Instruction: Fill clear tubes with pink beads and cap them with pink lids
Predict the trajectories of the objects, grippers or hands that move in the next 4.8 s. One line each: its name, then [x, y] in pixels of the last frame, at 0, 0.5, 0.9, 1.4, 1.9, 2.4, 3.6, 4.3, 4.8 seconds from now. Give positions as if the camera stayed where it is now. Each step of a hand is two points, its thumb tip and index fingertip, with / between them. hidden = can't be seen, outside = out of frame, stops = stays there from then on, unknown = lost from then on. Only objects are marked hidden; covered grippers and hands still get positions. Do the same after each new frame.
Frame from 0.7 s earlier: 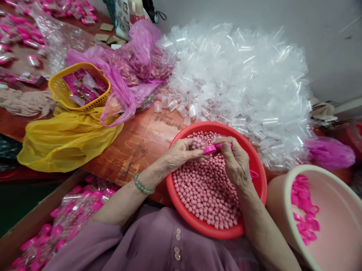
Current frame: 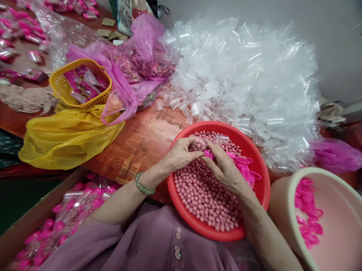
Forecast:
clear plastic tube: [198, 145] [202, 144] [203, 150] [207, 157] [205, 157] [205, 156] [214, 148] [203, 158] [201, 166]
pink lid with loop: [208, 154] [221, 145] [226, 141] [216, 143] [213, 144] [209, 143] [220, 138] [207, 147] [205, 154]
left hand: [209, 154]/[205, 149] [208, 144]/[208, 144] [205, 135]/[212, 150] [211, 167]/[216, 158] [206, 149]/[214, 157] [210, 156]/[214, 156] [203, 140]/[212, 152] [203, 128]/[218, 153] [206, 137]/[212, 152]
right hand: [204, 157]/[201, 138] [214, 149]/[221, 141] [226, 141]/[224, 130] [217, 144]/[215, 138] [213, 146]/[210, 141] [209, 144]/[207, 140] [199, 153]/[213, 131] [194, 163]/[201, 141] [195, 169]/[201, 149]

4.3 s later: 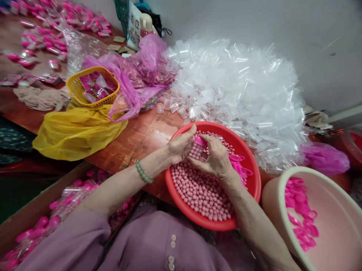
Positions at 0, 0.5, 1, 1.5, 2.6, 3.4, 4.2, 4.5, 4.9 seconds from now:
clear plastic tube: [197, 151] [195, 158] [162, 176] hidden hidden hidden hidden hidden hidden
pink lid with loop: [200, 141] [199, 148] [162, 164] hidden hidden hidden hidden hidden hidden
bunch of empty clear tubes: hidden hidden hidden hidden [199, 115] [208, 118] [219, 126] [215, 144] [213, 147]
left hand: [197, 124]/[210, 146] [200, 133]/[205, 145] [167, 152]/[171, 160] [106, 180]/[108, 176] [194, 125]/[200, 118] [205, 126]/[207, 116] [213, 129]/[224, 119] [202, 144]/[219, 143] [221, 149]/[213, 145]
right hand: [189, 157]/[195, 136] [190, 161]/[195, 141] [173, 182]/[171, 154] [236, 148]/[232, 150] [222, 148]/[220, 147] [208, 122]/[207, 117] [224, 124]/[222, 112] [218, 141]/[214, 131] [227, 145]/[229, 133]

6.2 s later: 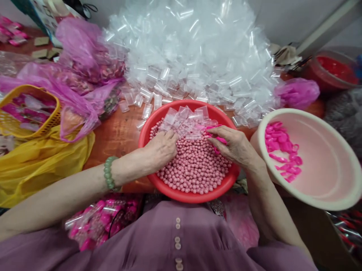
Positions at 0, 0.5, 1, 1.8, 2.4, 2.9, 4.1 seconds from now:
clear plastic tube: [171, 139] [184, 158] [187, 158] [179, 149] [176, 147] [176, 144] [181, 151]
pink lid with loop: hidden hidden hidden hidden [205, 135] [191, 149] [183, 139]
left hand: [170, 150]/[174, 149] [177, 163]/[180, 167] [190, 168]/[192, 161] [183, 160]/[184, 146] [183, 153]/[185, 144] [186, 150]/[188, 140] [184, 155]/[191, 147]
right hand: [210, 139]/[206, 133] [220, 135]/[215, 130] [206, 130]/[200, 120] [200, 126]/[193, 118] [213, 128]/[213, 115] [201, 146]/[201, 143] [184, 140]/[180, 134]

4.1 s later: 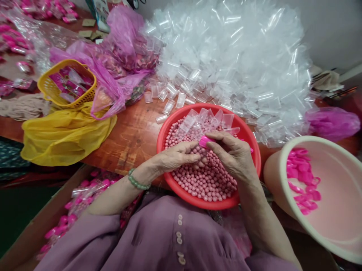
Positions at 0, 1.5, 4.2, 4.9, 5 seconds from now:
clear plastic tube: [201, 153] [195, 148] hidden hidden hidden
clear plastic tube: hidden hidden [207, 143] [196, 155] [198, 155]
left hand: [205, 158]/[211, 152] [201, 152]/[207, 146] [91, 192]/[96, 191] [189, 159]/[197, 160] [191, 162]/[196, 162]
right hand: [206, 143]/[204, 136] [201, 140]/[201, 135] [206, 146]/[210, 144] [200, 158]/[199, 153] [200, 160]/[199, 156]

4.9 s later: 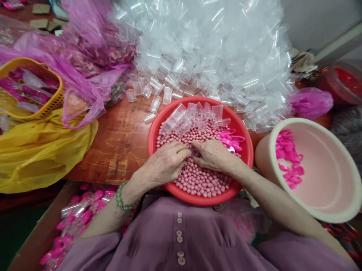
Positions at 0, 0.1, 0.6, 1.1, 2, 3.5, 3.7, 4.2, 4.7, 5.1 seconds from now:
clear plastic tube: [191, 152] [193, 152] [194, 158] [185, 145] [182, 145] [183, 145] [175, 148] [186, 153] [187, 147] [183, 148]
pink lid with loop: hidden hidden hidden hidden hidden hidden [227, 135] [227, 136] [202, 147] [198, 145]
left hand: [184, 159]/[192, 158] [186, 161]/[192, 160] [197, 160]/[193, 152] [181, 151]/[188, 147] [188, 145]/[187, 130] [192, 151]/[193, 145] [188, 157]/[190, 152] [197, 157]/[194, 154] [203, 151]/[201, 143] [201, 154]/[198, 145]
right hand: [195, 154]/[194, 150] [195, 156]/[194, 153] [193, 154]/[194, 160] [201, 147]/[198, 146] [186, 156]/[183, 152] [194, 139]/[190, 140] [193, 152]/[188, 153] [228, 142]/[226, 141] [206, 142]/[207, 139] [203, 144]/[206, 138]

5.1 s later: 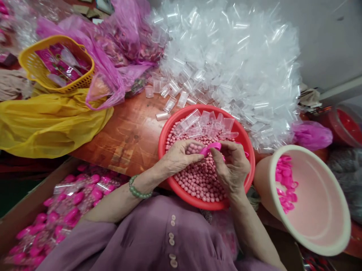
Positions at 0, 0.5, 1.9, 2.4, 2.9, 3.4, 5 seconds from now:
clear plastic tube: [194, 149] [190, 146] [193, 150] [193, 154] [190, 152] [192, 152] [184, 148]
pink lid with loop: [209, 149] [204, 154] [196, 141] [195, 148] [191, 145] [194, 143] [186, 135]
left hand: [211, 158]/[208, 150] [206, 155]/[205, 142] [210, 162]/[197, 164] [210, 163]/[193, 166] [206, 163]/[192, 163] [211, 159]/[194, 164] [181, 119]/[201, 142]
right hand: [213, 149]/[217, 144] [207, 151]/[206, 145] [194, 143]/[196, 136] [197, 149]/[194, 145] [193, 151]/[191, 143] [187, 161]/[191, 132] [194, 163]/[201, 132]

